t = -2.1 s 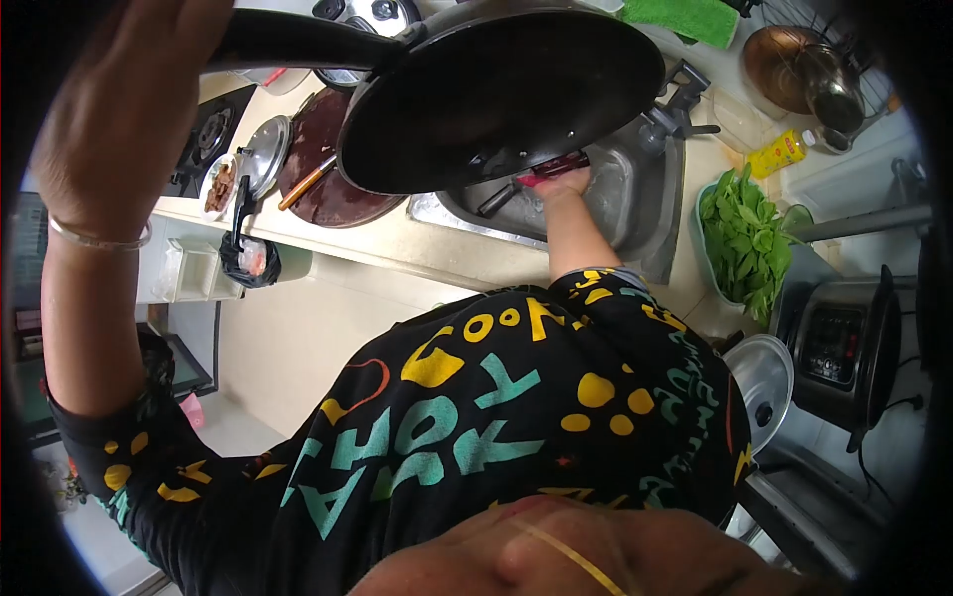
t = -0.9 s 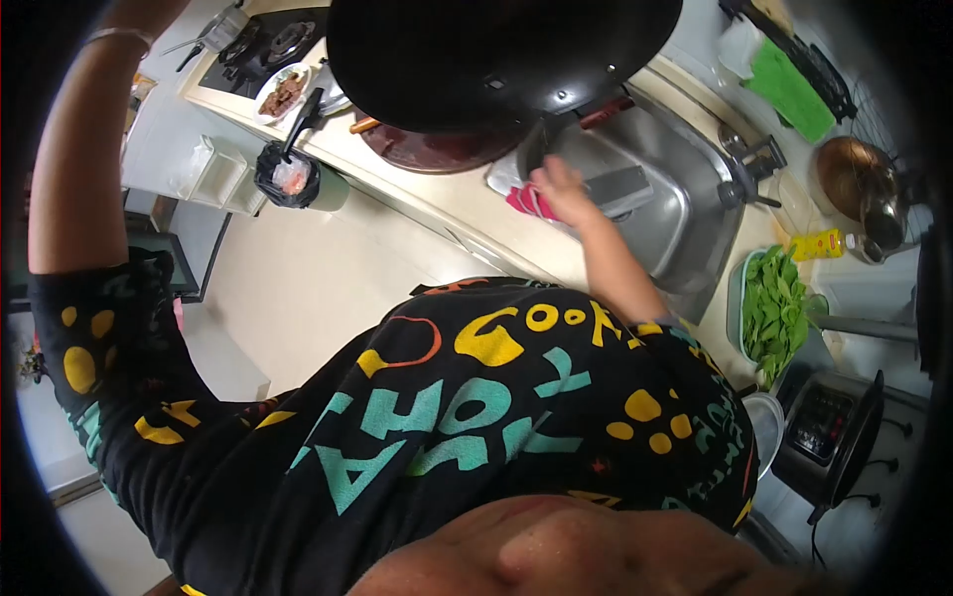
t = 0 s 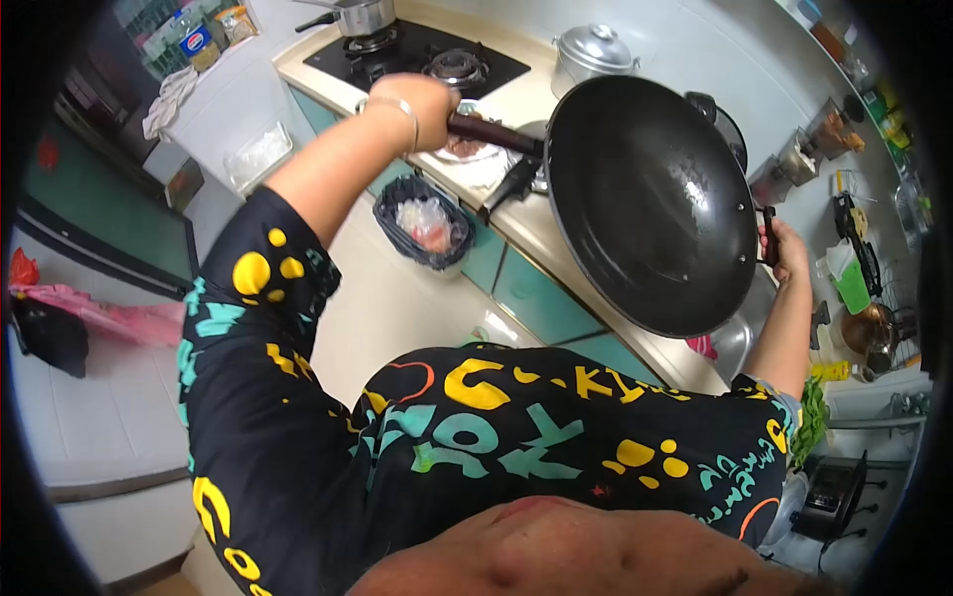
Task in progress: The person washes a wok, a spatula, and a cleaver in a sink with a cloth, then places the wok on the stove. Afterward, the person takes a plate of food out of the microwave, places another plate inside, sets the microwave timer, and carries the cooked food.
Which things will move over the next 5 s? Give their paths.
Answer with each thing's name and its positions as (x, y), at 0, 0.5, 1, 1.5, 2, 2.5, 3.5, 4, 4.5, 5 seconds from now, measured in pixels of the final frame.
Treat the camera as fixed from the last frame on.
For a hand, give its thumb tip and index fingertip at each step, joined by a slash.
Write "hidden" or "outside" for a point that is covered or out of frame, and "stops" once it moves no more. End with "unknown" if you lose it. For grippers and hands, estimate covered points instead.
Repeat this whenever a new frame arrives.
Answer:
black wok: (651, 206) (499, 90) (463, 51) (472, 57) (463, 50) (461, 31) stops
pink cloth: (700, 346) (700, 346) (700, 346) (700, 346) (700, 346) (700, 346) (701, 339) (760, 366) hidden hidden
metal spatula with wooden handle: (642, 225) (642, 225) (642, 225) (642, 225) (642, 225) (642, 225) (670, 227) (713, 251) (762, 333) (761, 346)
left hand: (430, 126)/(441, 120) (310, 89)/(316, 87) (322, 50)/(326, 49) (338, 39)/(342, 38) (344, 44)/(347, 40) (397, 62)/(395, 45) (616, 241)/(620, 225) (651, 256)/(654, 255) (725, 338)/(720, 335) (737, 349)/(727, 347)
right hand: (773, 217)/(765, 223) (602, 37)/(599, 35) outside/(522, 2) (520, 12)/(531, 15) (527, 11)/(543, 13) (706, 171)/(698, 172) (690, 328)/(708, 340) (766, 363)/(771, 368) (803, 348)/(815, 336) (794, 344)/(807, 340)

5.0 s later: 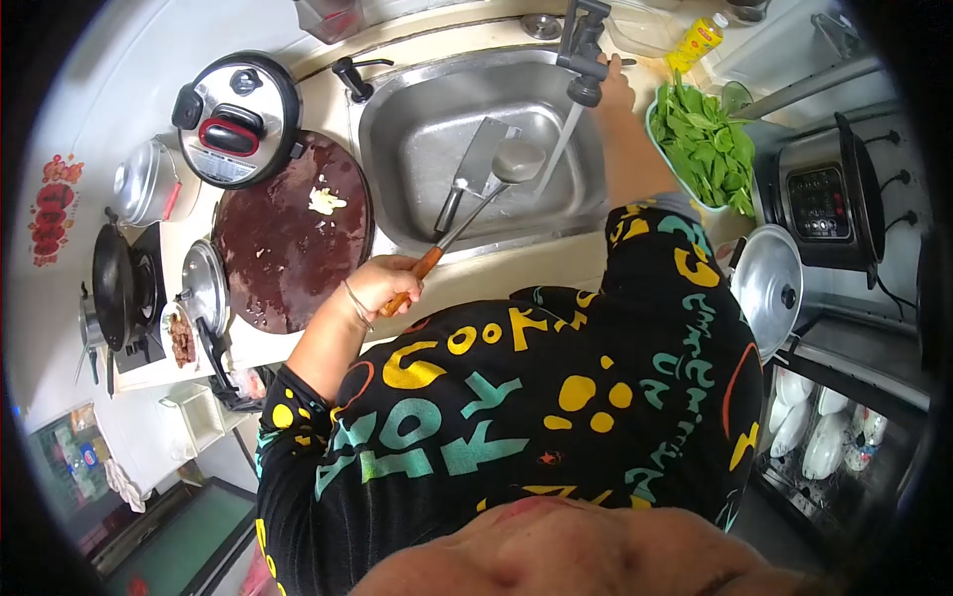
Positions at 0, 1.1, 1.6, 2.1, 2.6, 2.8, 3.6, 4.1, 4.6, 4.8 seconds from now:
pink cloth: hidden (543, 141) (580, 131) (533, 134) (552, 139) (526, 135) (463, 141) (480, 118) (537, 168) (476, 191)
metal spatula with wooden handle: (468, 221) (495, 227) (484, 198) (480, 186) (491, 167) (498, 173) (472, 159) (408, 93) (219, 189) (167, 266)
left hand: (420, 289)/(431, 272) (442, 303)/(452, 278) (414, 288)/(413, 272) (389, 242)/(387, 240) (435, 230)/(417, 228) (456, 230)/(438, 227) (441, 111)/(458, 127) (389, 76)/(411, 80) (188, 195)/(214, 172) (150, 271)/(170, 247)
right hand: (587, 83)/(599, 61) (541, 141)/(545, 134) (595, 122)/(586, 122) (548, 129)/(546, 126) (569, 129)/(564, 124) (545, 121)/(538, 119) (456, 130)/(453, 134) (482, 144)/(490, 123) (534, 138)/(532, 149) (454, 184)/(473, 185)

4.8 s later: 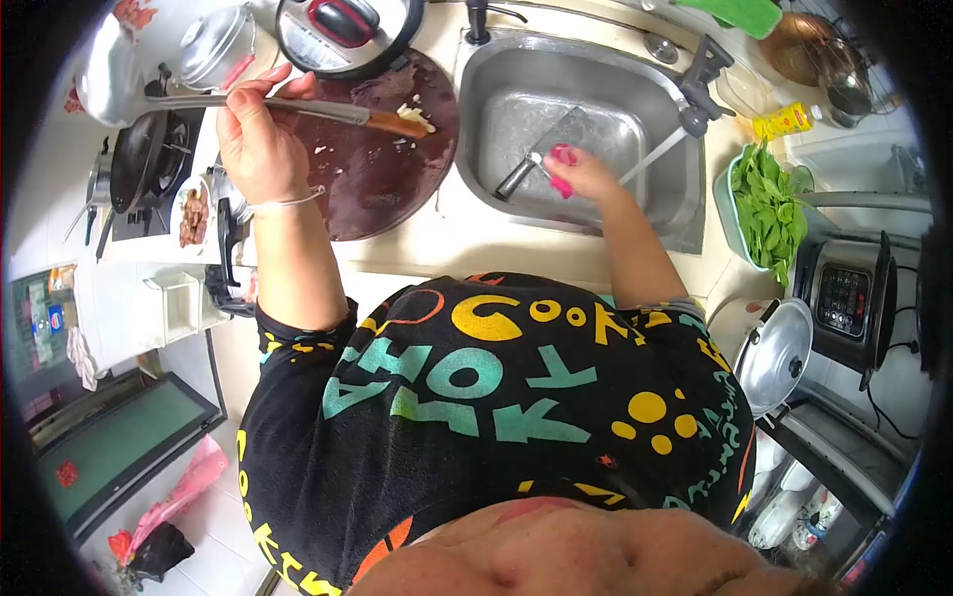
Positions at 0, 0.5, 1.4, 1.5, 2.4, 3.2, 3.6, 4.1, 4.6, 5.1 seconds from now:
pink cloth: (561, 168) (459, 216) stops
metal spatula with wooden handle: (253, 101) (225, 123) (205, 172) (205, 179) (222, 117) (186, 147) (148, 264) (143, 210) (135, 179) (145, 170)
pressure cooker lid with red handle: (350, 18) (350, 18) (337, 12) (325, 6) (880, 317) (883, 291) (887, 284) (894, 298) (890, 307) (890, 307)
left hand: (236, 95)/(268, 83) (198, 147)/(219, 136) (175, 193)/(189, 190) (175, 203)/(188, 196) (287, 156)/(291, 161) (241, 223)/(234, 223) (193, 279)/(196, 284) (148, 228)/(162, 236) (129, 189)/(132, 189) (123, 188)/(142, 176)
right hand: (552, 154)/(563, 161) (456, 229)/(458, 208) (302, 28)/outside (288, 24)/outside (909, 350)/(924, 333) (907, 294)/(909, 302) (901, 281)/(911, 285) (913, 293)/(921, 309) (745, 216)/(763, 205) (479, 231)/(503, 193)

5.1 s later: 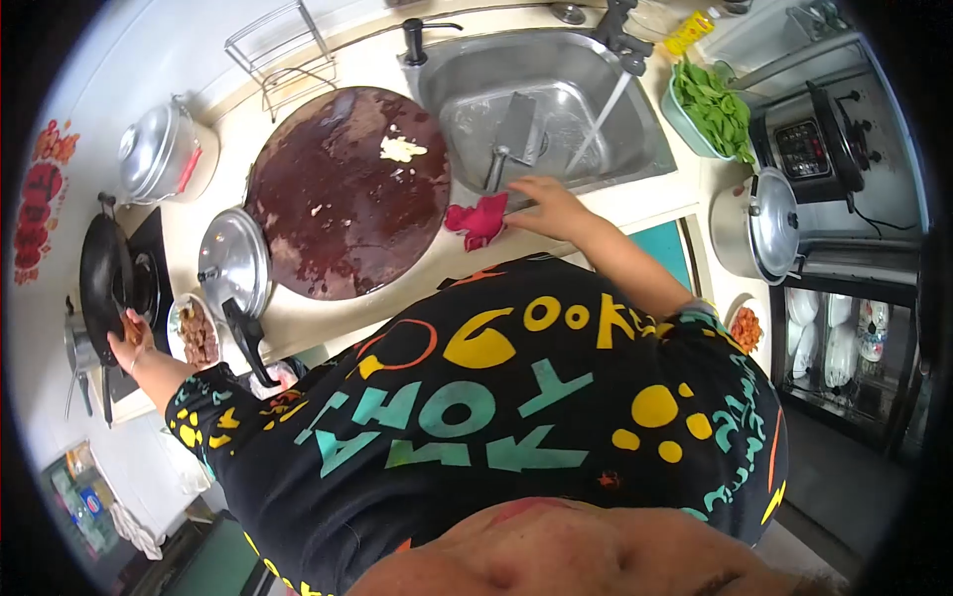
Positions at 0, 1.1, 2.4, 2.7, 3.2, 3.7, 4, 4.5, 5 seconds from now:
pink cloth: (476, 221) (591, 151) (576, 98) (597, 104) (579, 99) (589, 127) (587, 125) (611, 122) (607, 163)
metal spatula with wooden handle: (124, 310) (139, 285) stops
steel cleaver: (515, 130) (515, 130) (565, 114) (551, 109) (558, 112) (557, 94) (585, 88) (610, 72) (576, 104)
left hand: (110, 332)/(125, 313) (610, 113)/(600, 112) (549, 157)/(538, 151) (527, 144)/(519, 135) (535, 138)/(533, 130) (543, 137)/(531, 129) (571, 125)/(556, 117) (613, 122)/(599, 115) (568, 125)/(531, 110)
right hand: (512, 219)/(515, 180) (617, 110)/(607, 109) (590, 88)/(590, 90) (610, 93)/(609, 89) (599, 91)/(601, 85) (619, 88)/(605, 100) (606, 78)/(607, 95) (626, 77)/(634, 84) (611, 143)/(616, 150)

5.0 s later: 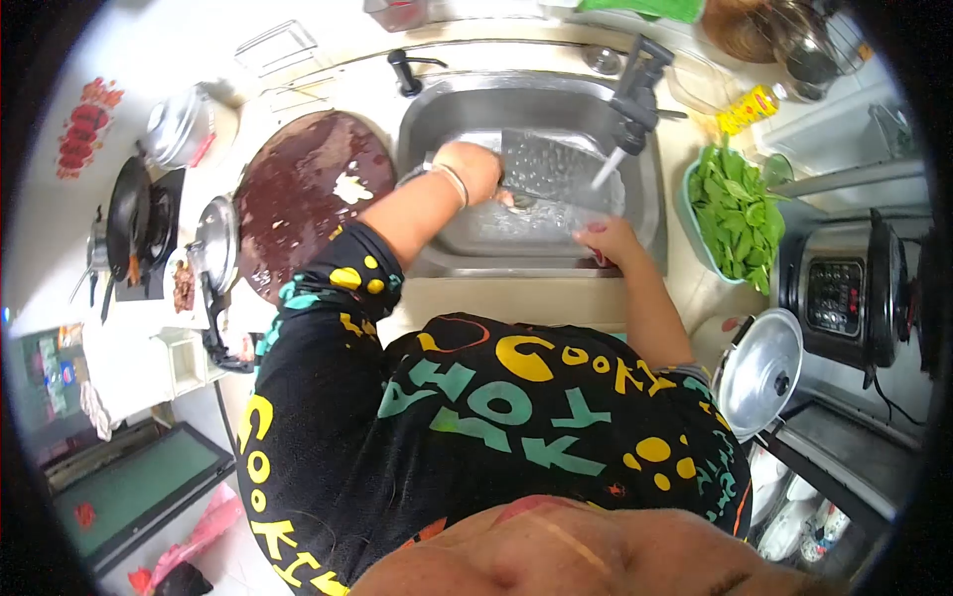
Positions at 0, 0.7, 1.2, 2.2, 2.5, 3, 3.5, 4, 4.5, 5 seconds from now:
pink cloth: (597, 243) (563, 239) (573, 238) (575, 234) (575, 220) (540, 191) (453, 218) (562, 281) (366, 281) (411, 264)
steel cleaver: (554, 174) (222, 25) (218, 17) (278, 49) (274, 57) stops
left hand: (513, 203)/(482, 176) (146, 49)/(151, 44) (160, 22)/(164, 20) (232, 33)/(233, 31) (231, 37)/(232, 32) (372, 131)/(388, 86) (452, 226)/(455, 180) (561, 286)/(564, 259) (365, 285)/(347, 262) (389, 257)/(414, 234)
right hand: (579, 230)/(590, 237) (552, 235)/(567, 234) (565, 236)/(573, 233) (563, 223)/(576, 232) (562, 208)/(574, 224) (511, 179)/(529, 193) (503, 254)/(522, 241) (519, 290)/(515, 269) (681, 108)/(671, 118) (769, 140)/(722, 91)

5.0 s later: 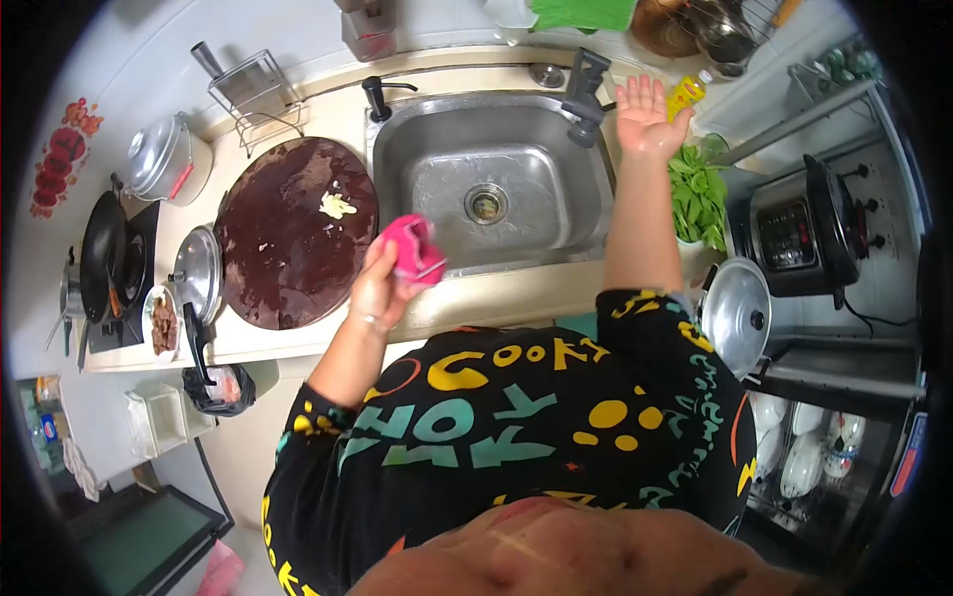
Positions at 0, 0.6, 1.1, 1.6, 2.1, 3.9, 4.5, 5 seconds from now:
pink cloth: (414, 249) (487, 185) (546, 317) (542, 397) (396, 308) hidden hidden hidden
left hand: (396, 241)/(413, 224) (461, 167)/(492, 169) (523, 335)/(545, 324) (516, 392)/(528, 383) (395, 326)/(397, 310) unknown
right hand: (696, 109)/(653, 81) (548, 206)/(505, 187) (490, 313)/(470, 268) (460, 338)/(437, 319) (545, 358)/(547, 317) unknown

